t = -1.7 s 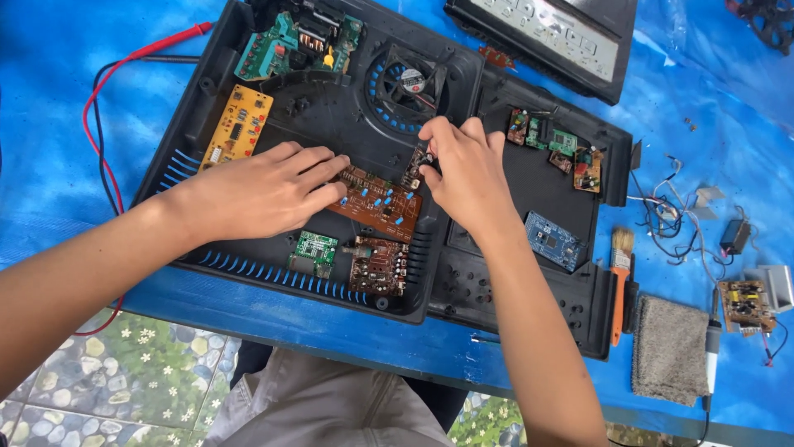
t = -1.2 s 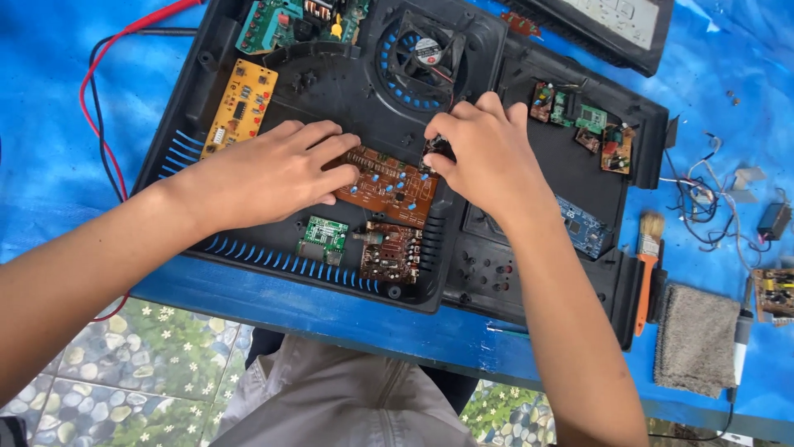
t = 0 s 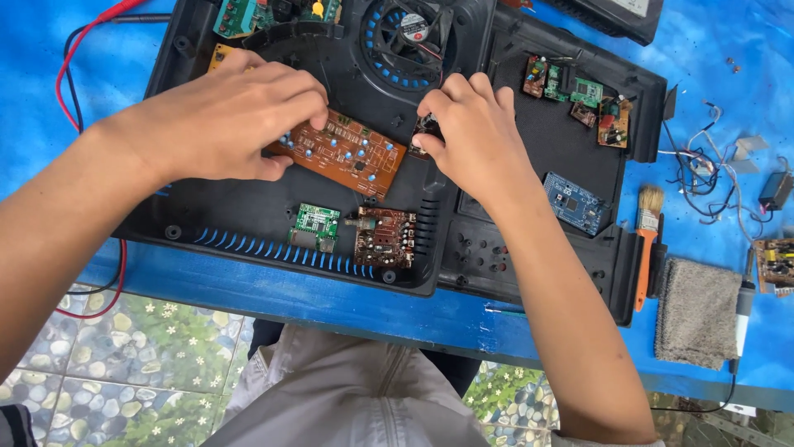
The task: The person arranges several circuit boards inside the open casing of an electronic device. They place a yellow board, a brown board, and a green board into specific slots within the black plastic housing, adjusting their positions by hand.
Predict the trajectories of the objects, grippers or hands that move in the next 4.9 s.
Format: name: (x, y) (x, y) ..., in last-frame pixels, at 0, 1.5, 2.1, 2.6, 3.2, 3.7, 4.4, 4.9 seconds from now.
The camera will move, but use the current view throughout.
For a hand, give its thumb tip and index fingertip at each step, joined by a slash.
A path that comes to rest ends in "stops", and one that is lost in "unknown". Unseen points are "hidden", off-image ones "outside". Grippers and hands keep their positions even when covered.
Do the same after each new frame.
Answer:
large orange-brown circuit board: (337, 149) (368, 167) (368, 169) (364, 162) (348, 160) (371, 170) stops
small narrow dark brown circuit board: (424, 133) (424, 131) (425, 131) (421, 130) (414, 102) (429, 82) (410, 127) (418, 123)
left hand: (282, 170)/(309, 130) (316, 181)/(355, 152) (337, 193)/(355, 144) (327, 183)/(344, 125) (314, 183)/(329, 123) (338, 190)/(367, 148) (331, 184)/(364, 149) (324, 180)/(360, 145)
right hand: (422, 142)/(426, 116) (426, 135)/(422, 111) (423, 137)/(424, 114) (427, 126)/(425, 117) (421, 104)/(428, 102) (440, 87)/(438, 92) (416, 122)/(429, 131) (420, 118)/(439, 123)

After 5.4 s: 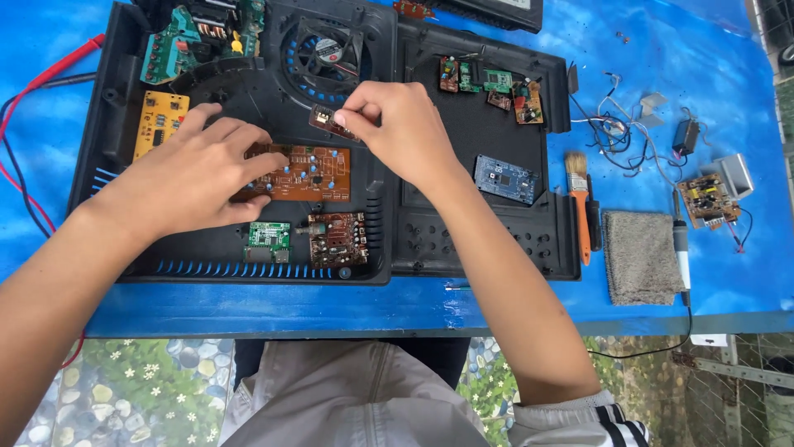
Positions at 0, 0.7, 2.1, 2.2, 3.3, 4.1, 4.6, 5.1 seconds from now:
small narrow dark brown circuit board: (334, 122) (331, 113) (330, 108) (331, 108) (350, 99) (298, 98) (263, 108) (246, 64)
left hand: (263, 199)/(278, 161) (278, 203)/(296, 166) (283, 203)/(302, 164) (283, 203)/(303, 164) (121, 205)/(136, 180) (72, 239)/(87, 223) (28, 263)/(43, 223) (80, 257)/(80, 222)
right hand: (340, 116)/(346, 127) (353, 117)/(342, 110) (353, 114)/(342, 107) (354, 114)/(342, 106) (374, 103)/(366, 98) (323, 104)/(317, 97) (289, 109)/(283, 98) (270, 59)/(263, 49)

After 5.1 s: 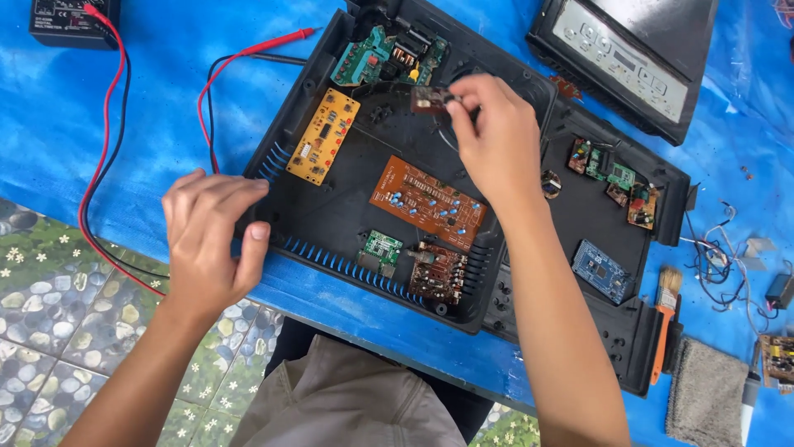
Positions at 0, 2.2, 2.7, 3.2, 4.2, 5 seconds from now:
small narrow dark brown circuit board: (433, 101) (409, 103) (408, 101) (409, 106) (411, 105) (416, 108)
right hand: (456, 103)/(454, 94) (420, 100)/(422, 90) (421, 98)/(424, 92) (425, 102)/(420, 91) (444, 111)/(430, 106) (444, 109)/(427, 100)

